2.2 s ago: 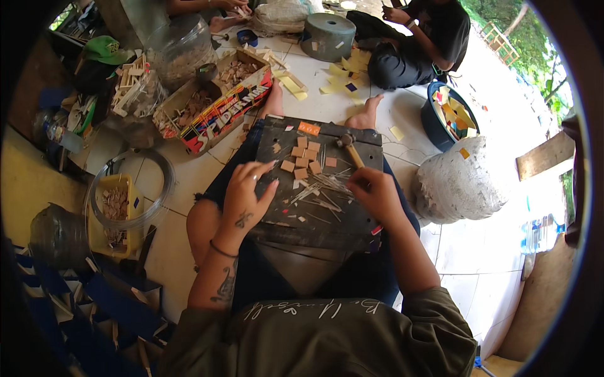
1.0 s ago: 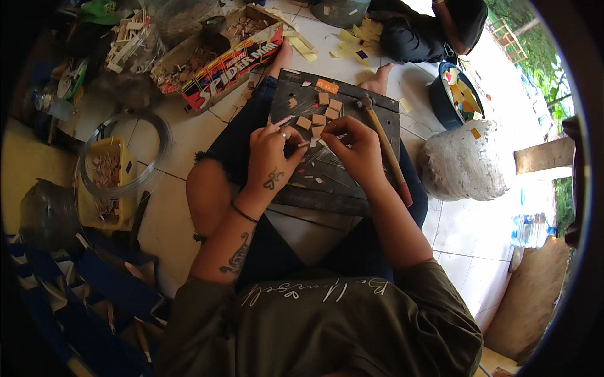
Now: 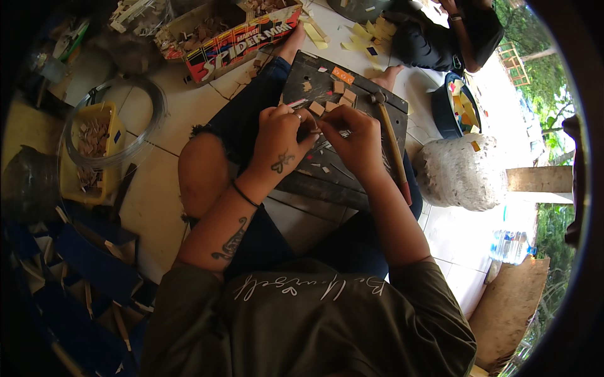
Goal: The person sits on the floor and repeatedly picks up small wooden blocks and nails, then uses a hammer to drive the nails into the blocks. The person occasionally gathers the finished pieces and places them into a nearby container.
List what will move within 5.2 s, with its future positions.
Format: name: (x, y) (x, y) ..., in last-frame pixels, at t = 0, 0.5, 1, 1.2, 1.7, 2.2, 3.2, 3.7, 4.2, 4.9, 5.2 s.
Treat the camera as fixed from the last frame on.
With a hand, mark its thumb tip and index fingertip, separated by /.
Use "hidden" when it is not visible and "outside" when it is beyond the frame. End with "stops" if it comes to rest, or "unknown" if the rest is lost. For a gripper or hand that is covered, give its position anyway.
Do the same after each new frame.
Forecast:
wooden-handled hammer: (394, 143) (394, 143) (397, 138) (379, 161) (389, 164) (386, 168) (404, 153) (398, 160) (401, 147) stops
small square wooden block: (311, 131) (306, 131) (307, 127) (310, 125) (308, 126) (308, 127) (300, 115) hidden hidden hidden hidden
thin metal nail: hidden hidden hidden hidden hidden hidden hidden hidden hidden (356, 136) (336, 127)
left hand: (314, 135)/(310, 128) (315, 128)/(311, 130) (315, 126)/(310, 129) (316, 124)/(310, 127) (315, 125)/(310, 127) (315, 125)/(309, 127) (307, 116)/(303, 115) (108, 109)/(97, 110) (318, 92)/(317, 73) (316, 138)/(315, 132) (317, 141)/(315, 135)
right hand: (321, 125)/(326, 123) (358, 148)/(376, 123) (395, 174)/(398, 154) (386, 205)/(386, 179) (388, 208)/(390, 174) (386, 204)/(388, 170) (402, 172)/(406, 150) (383, 162)/(396, 142) (374, 149)/(377, 150) (364, 136)/(361, 134) (341, 128)/(344, 123)

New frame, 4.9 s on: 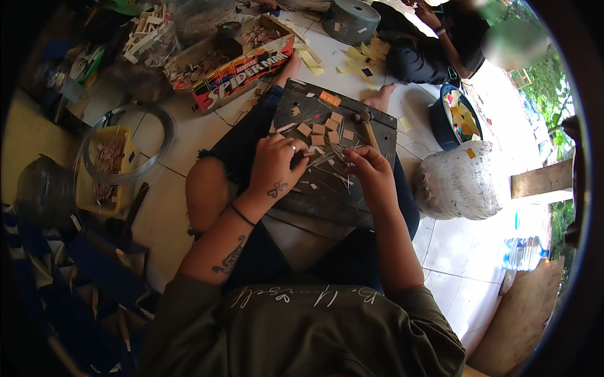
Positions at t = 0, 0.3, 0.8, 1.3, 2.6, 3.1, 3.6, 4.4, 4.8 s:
wooden-handled hammer: (375, 145) (375, 145) (375, 145) (375, 145) (364, 180) (352, 197) (355, 193) (383, 167) (381, 166)
small square wooden block: (301, 157) (306, 156) (308, 156) (308, 156) (309, 149) (310, 149) (308, 149) (304, 145) hidden
thin metal nail: (343, 155) (325, 147) (316, 150) (315, 151) hidden hidden hidden hidden hidden
left hand: (306, 158)/(304, 153) (308, 161)/(306, 155) (310, 161)/(307, 155) (310, 160)/(307, 155) (319, 149)/(313, 148) (319, 151)/(314, 148) (317, 150)/(311, 149) (311, 144)/(306, 141) (131, 130)/(137, 129)
right hand: (351, 153)/(348, 152) (329, 148)/(332, 142) (320, 150)/(323, 145) (320, 151)/(323, 147) (379, 212)/(379, 186) (369, 224)/(371, 193) (368, 221)/(369, 190) (391, 189)/(395, 164) (386, 173)/(398, 153)

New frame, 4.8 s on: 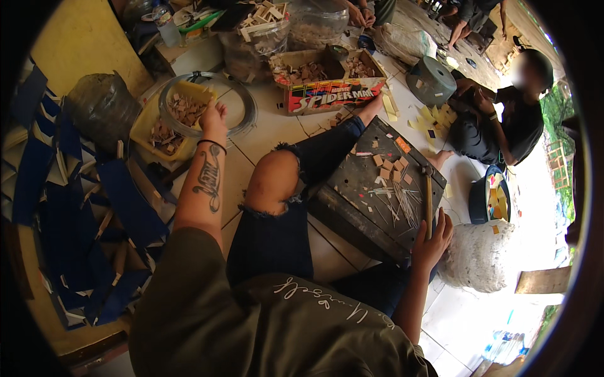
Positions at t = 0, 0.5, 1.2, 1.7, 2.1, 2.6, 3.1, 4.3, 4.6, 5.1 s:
wooden-handled hammer: (429, 209) (434, 203) (434, 203) (434, 203) (434, 203) (434, 203) (434, 203) (424, 214) (417, 220) (425, 211)
small square wooden block: hidden hidden (376, 162) (370, 184) (369, 184) (367, 184) (364, 183) (366, 178) stops
thin metal nail: hidden hidden (407, 207) (400, 200) (382, 182) (375, 183) hidden hidden hidden hidden
left hand: (218, 97)/(223, 99) (347, 146)/(348, 134) (378, 164)/(376, 163) (371, 188)/(369, 182) (369, 189)/(367, 183) (368, 188)/(366, 182) (367, 186)/(368, 180) (372, 181)/(366, 180) stops
right hand: (425, 221)/(440, 208) (404, 204)/(409, 205) (409, 207)/(411, 207) (403, 201)/(406, 201) (388, 184)/(393, 184) (381, 182)/(386, 182) (373, 180)/(377, 178) (411, 233)/(415, 218) (401, 245)/(404, 224) (405, 246)/(418, 216)

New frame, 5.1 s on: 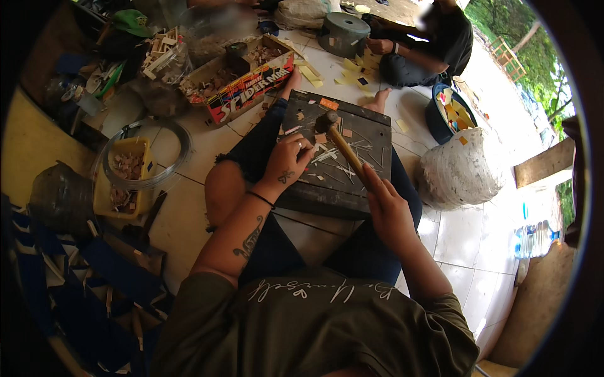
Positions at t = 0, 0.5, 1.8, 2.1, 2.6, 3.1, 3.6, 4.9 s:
wooden-handled hammer: (351, 158) (353, 154) (374, 148) (369, 152) (371, 142) stops
small square wooden block: (308, 149) (308, 150) (282, 136) hidden hidden hidden hidden hidden
small square wooden block: hidden hidden hidden hidden hidden (317, 131) (314, 163) (306, 158)
thin metal nail: hidden hidden hidden hidden hidden (360, 150) (327, 157) (311, 153)
left hand: (312, 151)/(309, 152) (313, 153)/(309, 153) (280, 131)/(277, 132) (158, 142)/(163, 138) (285, 131)/(282, 117) (320, 133)/(316, 125) (316, 167)/(315, 160) (312, 161)/(309, 157)
right hand: (370, 197)/(367, 164) (369, 196)/(365, 162) (385, 164)/(387, 143) (376, 162)/(383, 142) (356, 156)/(360, 155) (362, 150)/(358, 146) (335, 154)/(337, 151) (317, 154)/(320, 150)

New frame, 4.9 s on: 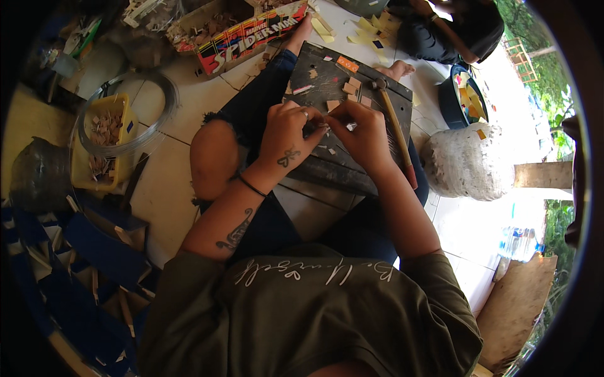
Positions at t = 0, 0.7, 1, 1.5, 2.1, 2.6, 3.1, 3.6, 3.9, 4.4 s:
wooden-handled hammer: (397, 131) (397, 131) (402, 133) (406, 144) (392, 177) (399, 180) (407, 181) (422, 175) (415, 129) (401, 118)
small square wooden block: (316, 124) (322, 131) (319, 131) (318, 128) (318, 126) (317, 125) (316, 125) (315, 125) (252, 96) hidden
left hand: (322, 129)/(320, 124) (326, 137)/(322, 134) (327, 133)/(323, 133) (326, 130)/(321, 130) (326, 127)/(320, 129) (325, 126)/(319, 129) (324, 127)/(319, 127) (323, 126)/(319, 126) (253, 89)/(251, 92) (172, 84)/(175, 78)
right hand: (330, 121)/(334, 117) (329, 133)/(335, 125) (395, 147)/(407, 133) (399, 171)/(397, 155) (388, 203)/(393, 170) (389, 202)/(395, 168) (388, 202)/(394, 168) (399, 191)/(407, 160) (409, 149)/(414, 125) (369, 130)/(376, 116)

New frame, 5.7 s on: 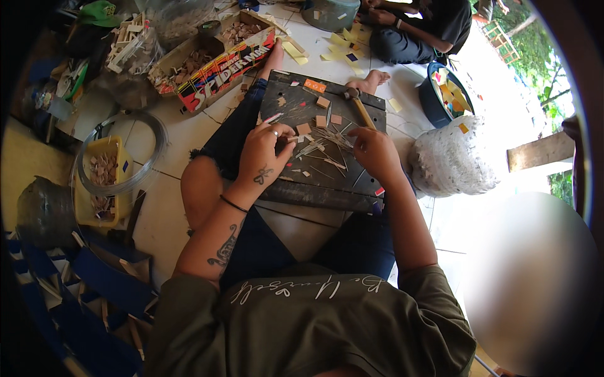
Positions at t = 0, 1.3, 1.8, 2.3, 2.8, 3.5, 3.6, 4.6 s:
wooden-handled hammer: (368, 123) (368, 123) (368, 123) (368, 123) (370, 135) (335, 170) (332, 173) (370, 150)
thin metal nail: (348, 137) (303, 135) (300, 135) (297, 135) hidden hidden hidden hidden
right hand: (358, 144)/(354, 136) (305, 130)/(309, 126) (303, 133)/(308, 129) (302, 136)/(306, 132) (371, 144)/(384, 125) (365, 198)/(359, 165) (365, 199)/(360, 166) (380, 175)/(381, 150)

